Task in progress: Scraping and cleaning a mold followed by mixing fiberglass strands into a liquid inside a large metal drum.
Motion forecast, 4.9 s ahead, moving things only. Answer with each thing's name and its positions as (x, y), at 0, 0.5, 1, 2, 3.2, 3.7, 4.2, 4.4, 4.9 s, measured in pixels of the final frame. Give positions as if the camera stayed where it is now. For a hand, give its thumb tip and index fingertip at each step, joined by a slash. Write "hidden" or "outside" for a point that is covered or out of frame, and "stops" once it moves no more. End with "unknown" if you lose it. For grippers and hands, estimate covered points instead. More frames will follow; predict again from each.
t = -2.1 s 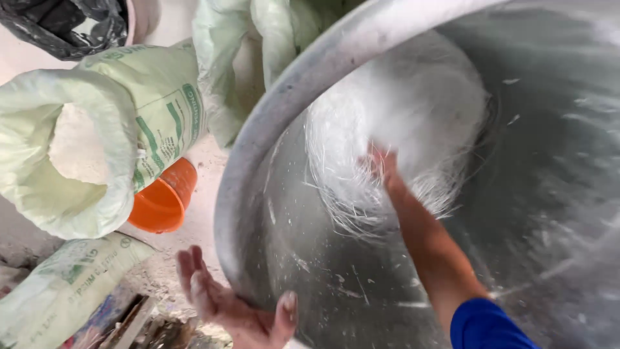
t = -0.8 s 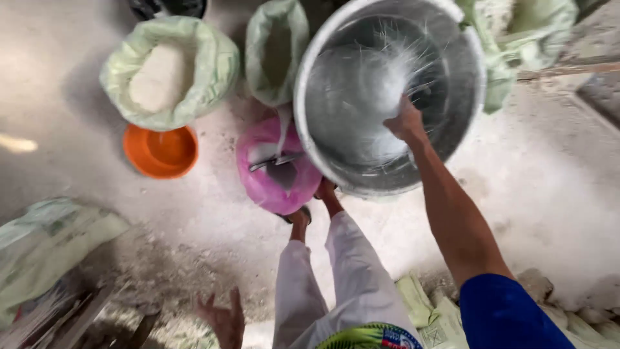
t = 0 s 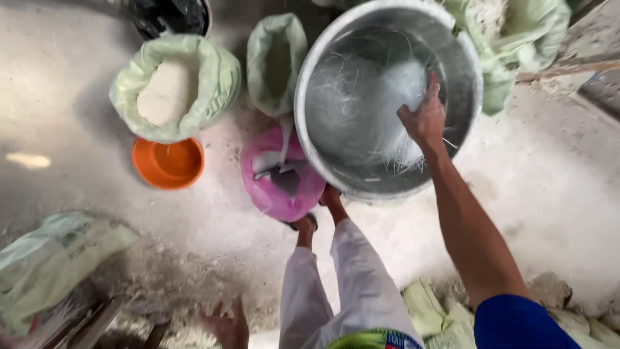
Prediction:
bunch of white fiberglass strands: (395, 109) (397, 97) (378, 94) (374, 108) (339, 110) (337, 118) (365, 105) (355, 105) (357, 113)
left hand: (238, 295)/(198, 301) (245, 271)/(208, 268) (253, 247)/(215, 246) (271, 240)/(228, 237) unknown
right hand: (403, 112)/(423, 74) (402, 105)/(424, 77) (410, 112)/(414, 88) (418, 116)/(414, 116) (356, 101)/(353, 79) (311, 145)/(315, 138) (382, 98)/(395, 79) (366, 112)/(385, 87) (370, 111)/(397, 88)

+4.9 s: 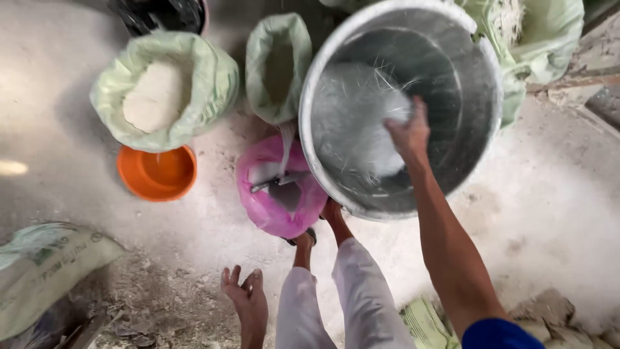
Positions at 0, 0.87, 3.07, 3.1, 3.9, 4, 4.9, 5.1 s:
bunch of white fiberglass strands: (373, 124) (392, 108) (382, 108) (387, 108) (392, 129) (384, 122) (414, 127) (425, 123)
left hand: (259, 274)/(227, 271) (251, 271)/(221, 266) (268, 285)/(262, 289) (268, 285)/(262, 289) (242, 293)/(212, 293) (244, 285)/(219, 281) (269, 251)/(248, 242) (271, 253)/(252, 243)
right hand: (388, 122)/(417, 98) (400, 129)/(432, 110) (405, 103)/(416, 101) (410, 92)/(425, 87) (414, 136)/(438, 115) (393, 146)/(413, 122) (413, 142)/(452, 98) (428, 134)/(480, 94)

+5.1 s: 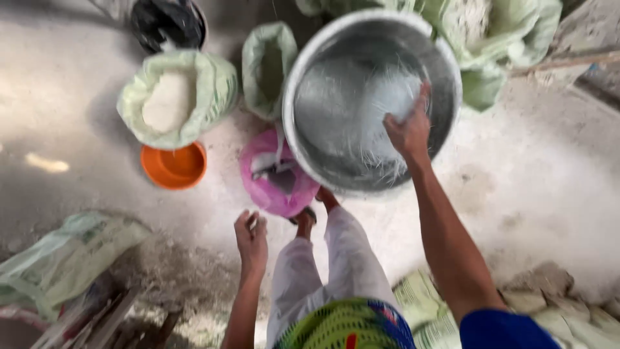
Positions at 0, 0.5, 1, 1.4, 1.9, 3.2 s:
bunch of white fiberglass strands: (380, 109) (370, 109) (370, 99) (375, 116) (378, 108) (375, 101)
left hand: (261, 218)/(247, 212) (293, 189)/(278, 178) (364, 140)/(349, 135) (382, 105)/(370, 117) (376, 109)/(365, 109) (371, 104)/(372, 98)
right hand: (383, 118)/(422, 83) (381, 125)/(400, 92) (397, 115)/(415, 82) (394, 130)/(399, 106) (415, 107)/(411, 103) (414, 105)/(421, 86)

